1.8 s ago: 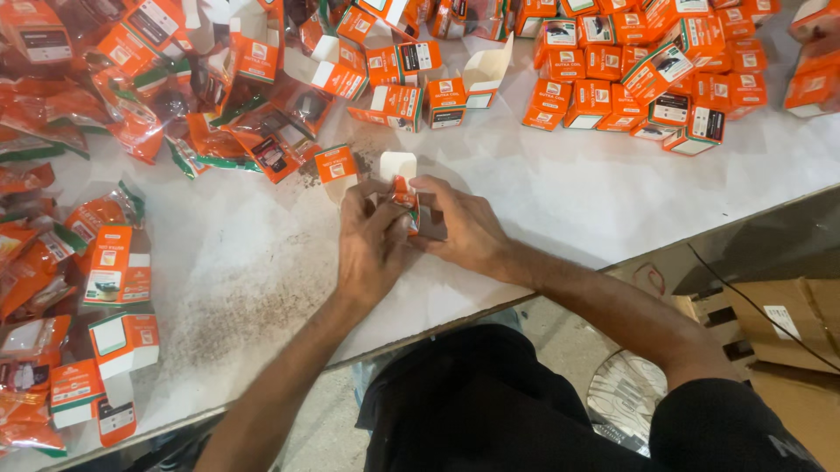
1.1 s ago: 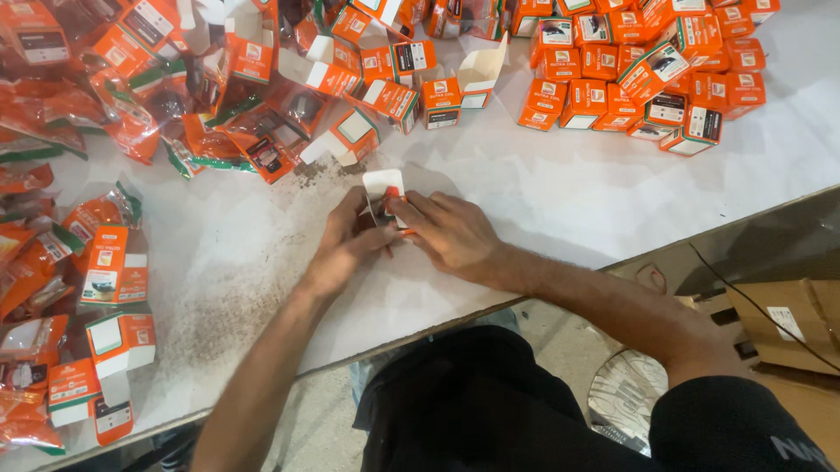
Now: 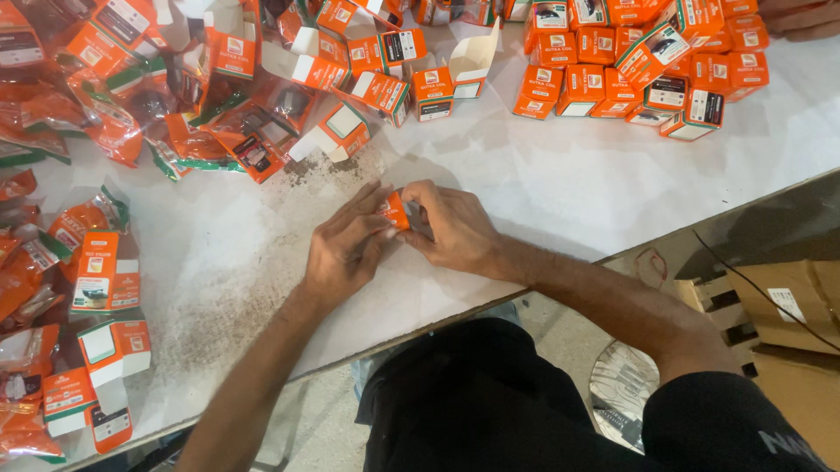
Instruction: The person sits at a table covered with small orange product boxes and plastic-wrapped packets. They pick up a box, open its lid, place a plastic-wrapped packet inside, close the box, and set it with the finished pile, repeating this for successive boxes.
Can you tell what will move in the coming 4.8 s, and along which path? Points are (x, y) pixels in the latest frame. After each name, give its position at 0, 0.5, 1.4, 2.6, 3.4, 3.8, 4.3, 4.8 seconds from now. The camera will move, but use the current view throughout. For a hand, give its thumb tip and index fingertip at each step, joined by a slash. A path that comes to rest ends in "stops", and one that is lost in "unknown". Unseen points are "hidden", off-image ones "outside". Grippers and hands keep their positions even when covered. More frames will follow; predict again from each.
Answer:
small orange product box: (395, 212) (565, 63) outside stops
small orange product box: (337, 132) (337, 132) (555, 141) (470, 146) (494, 121) (520, 160) (698, 6) (698, 6)
small orange product box: (379, 93) (379, 93) (379, 93) (379, 93) (379, 93) (379, 93) (463, 20) (469, 117)
orange plastic-wrapped packet: (249, 146) (249, 146) (498, 124) (460, 169) hidden hidden hidden hidden
left hand: (392, 237)/(383, 222) (399, 125)/(394, 83) (506, 118)/(498, 104) (437, 166)/(458, 148) (476, 165)/(469, 137) (479, 195)/(492, 185) (476, 39)/outside (443, 109)/(468, 64)
right hand: (403, 239)/(408, 197) (494, 152)/(506, 93) (577, 175)/(589, 109) (483, 189)/(477, 139) (480, 176)/(494, 114) (479, 191)/(483, 126) (518, 130)/(550, 53) (476, 166)/(499, 71)

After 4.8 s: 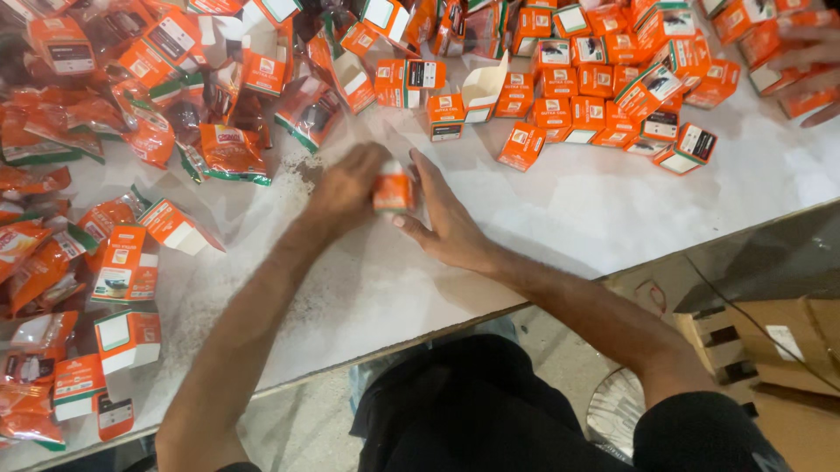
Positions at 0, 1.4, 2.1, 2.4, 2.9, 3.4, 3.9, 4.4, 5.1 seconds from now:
small orange product box: (392, 190) (380, 216) (379, 215) (379, 216) (387, 214) (455, 169) (532, 112) stops
small orange product box: (445, 117) (445, 117) (445, 117) (445, 117) (445, 117) (445, 117) (449, 135) (402, 189) (398, 192)
orange plastic-wrapped packet: (307, 115) (388, 219) hidden hidden hidden hidden hidden hidden hidden
orange plastic-wrapped packet: (234, 153) (234, 153) (234, 153) (234, 153) (234, 153) (234, 153) (234, 153) (243, 145) (386, 207)
left hand: (376, 181)/(391, 152) (382, 233)/(382, 204) (378, 205)/(382, 200) (376, 213)/(383, 206) (389, 230)/(384, 214) (379, 224)/(379, 198) (450, 177)/(453, 131) (261, 181)/(256, 132) (406, 221)/(397, 191)
right hand: (397, 227)/(415, 158) (399, 245)/(400, 202) (400, 245)/(391, 206) (399, 244)/(389, 210) (398, 237)/(406, 203) (453, 198)/(457, 142) (462, 179)/(480, 129) (418, 218)/(415, 167) (419, 232)/(406, 187)

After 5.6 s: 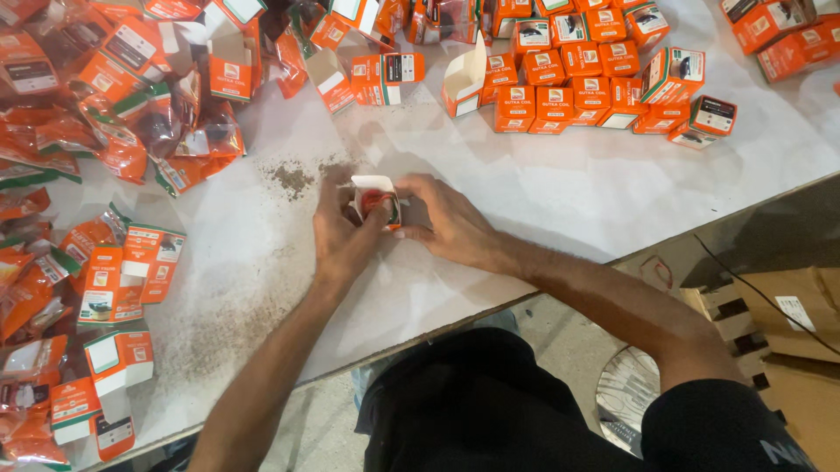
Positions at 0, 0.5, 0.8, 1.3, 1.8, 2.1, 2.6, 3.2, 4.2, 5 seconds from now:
small orange product box: (378, 206) (383, 205) (392, 213) (399, 215) (482, 98) stops
small orange product box: (331, 83) (331, 83) (331, 83) (331, 83) (334, 82) (396, 185) (391, 196) (389, 201) (387, 197) (396, 207)
orange plastic-wrapped packet: (215, 135) (215, 135) (215, 135) (215, 135) (215, 135) (215, 135) (221, 122) (411, 211) (390, 202) hidden
left hand: (387, 206)/(371, 190) (383, 200)/(381, 195) (395, 232)/(394, 204) (389, 237)/(393, 224) (343, 100)/(339, 64) (333, 203)/(356, 164) (269, 146)/(263, 106) (406, 231)/(397, 204) (394, 197)/(381, 178) (382, 211)/(390, 187)
right hand: (400, 235)/(396, 182) (406, 232)/(394, 205) (406, 230)/(408, 194) (405, 234)/(392, 197) (416, 203)/(427, 143) (402, 225)/(400, 161) (409, 226)/(408, 158) (398, 234)/(398, 191) (409, 231)/(410, 175) (412, 227)/(403, 195)

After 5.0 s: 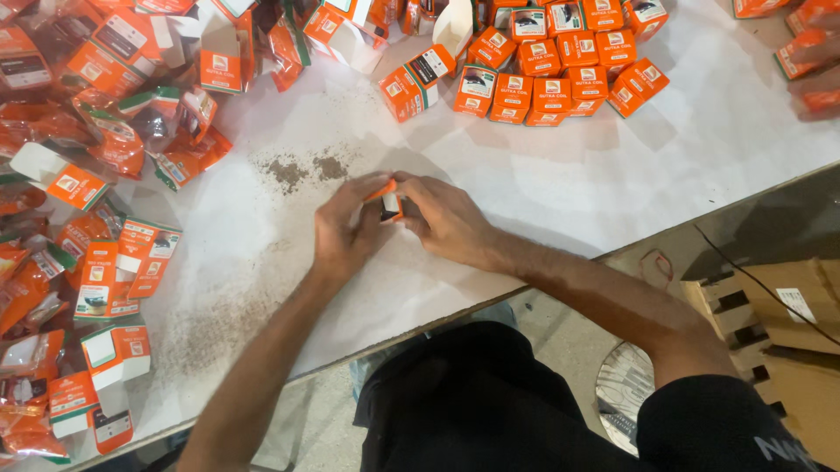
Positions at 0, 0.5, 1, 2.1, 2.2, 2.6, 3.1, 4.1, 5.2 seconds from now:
small orange product box: (387, 202) (393, 203) (465, 115) (469, 101) stops
small orange product box: (416, 81) (416, 81) (416, 81) (389, 193) (388, 192) (388, 199) (379, 198) (379, 207) (509, 128)
orange plastic-wrapped packet: (190, 157) (190, 157) (190, 157) (276, 178) (319, 184) (391, 211) (379, 203) hidden hidden
left hand: (374, 206)/(381, 182) (392, 227)/(385, 214) (380, 182)/(370, 151) (261, 192)/(256, 173) (313, 211)/(301, 192) (387, 220)/(392, 190) (378, 196)/(354, 184) (375, 200)/(379, 185) (384, 229)/(368, 200)
right hand: (405, 222)/(395, 189) (405, 223)/(410, 187) (451, 146)/(456, 92) (413, 220)/(406, 163) (410, 223)/(402, 171) (407, 229)/(393, 186) (403, 231)/(391, 183) (408, 231)/(391, 200) (503, 162)/(506, 129)

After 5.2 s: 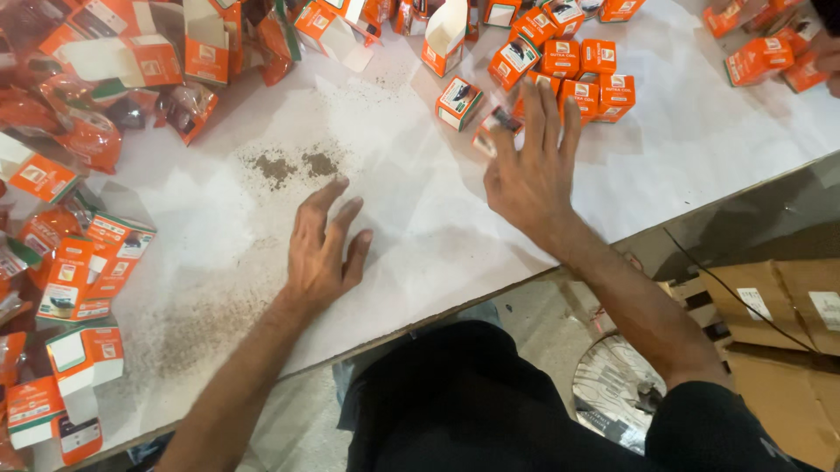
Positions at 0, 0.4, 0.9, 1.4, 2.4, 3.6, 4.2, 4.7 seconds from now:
small orange product box: (445, 39) (445, 39) (395, 74) (351, 175) (343, 189) (346, 199) (437, 88) (503, 29)
small orange product box: (331, 33) (331, 33) (331, 33) (331, 33) (331, 33) (331, 33) (331, 33) (386, 107)
orange plastic-wrapped packet: (189, 110) (189, 110) (183, 102) (267, 171) (347, 190) hidden hidden hidden
left hand: (372, 228)/(357, 199) (374, 221)/(367, 186) (222, 113)/(181, 64) (287, 174)/(258, 152) (343, 188)/(322, 154) (351, 210)/(342, 192) (336, 164)/(332, 145) (386, 131)/(378, 113)
right hand: (489, 164)/(493, 132) (508, 93)/(513, 53) (396, 97)/(408, 53) (369, 205)/(358, 155) (373, 220)/(352, 167) (367, 219)/(353, 171) (417, 138)/(411, 101) (391, 158)/(412, 84)

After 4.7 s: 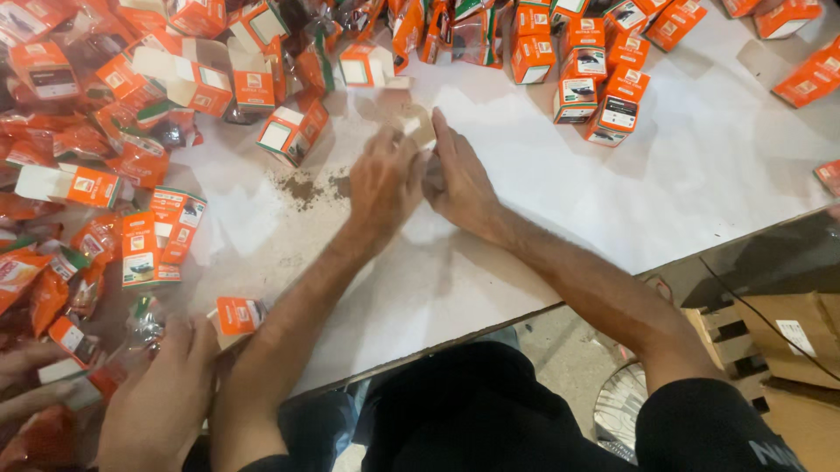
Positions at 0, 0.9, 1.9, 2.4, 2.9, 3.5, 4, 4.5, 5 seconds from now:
small orange product box: (415, 134) (391, 179) (384, 203) (378, 202) (388, 206) (390, 207) (395, 194) (547, 88) (547, 88)
small orange product box: (367, 67) (367, 67) (367, 67) (367, 67) (367, 67) (367, 67) (367, 67) (455, 122) (414, 157)
orange plastic-wrapped packet: (315, 63) (346, 88) (377, 197) (373, 197) hidden hidden hidden hidden hidden
small orange product box: hidden (265, 81) (265, 81) (265, 81) (265, 81) (265, 81) (265, 81) (265, 81) (322, 61)
left hand: (414, 155)/(406, 137) (351, 101)/(349, 72) (375, 197)/(375, 177) (373, 193)/(376, 187) (373, 201)/(382, 183) (381, 220)/(379, 216) (378, 216)/(381, 202) (431, 152)/(422, 106) (299, 117)/(268, 51)
right hand: (418, 181)/(440, 111) (401, 208)/(395, 163) (397, 233)/(390, 183) (400, 228)/(382, 191) (395, 230)/(396, 194) (394, 229)/(393, 187) (408, 211)/(408, 189) (430, 161)/(452, 118) (404, 184)/(418, 130)

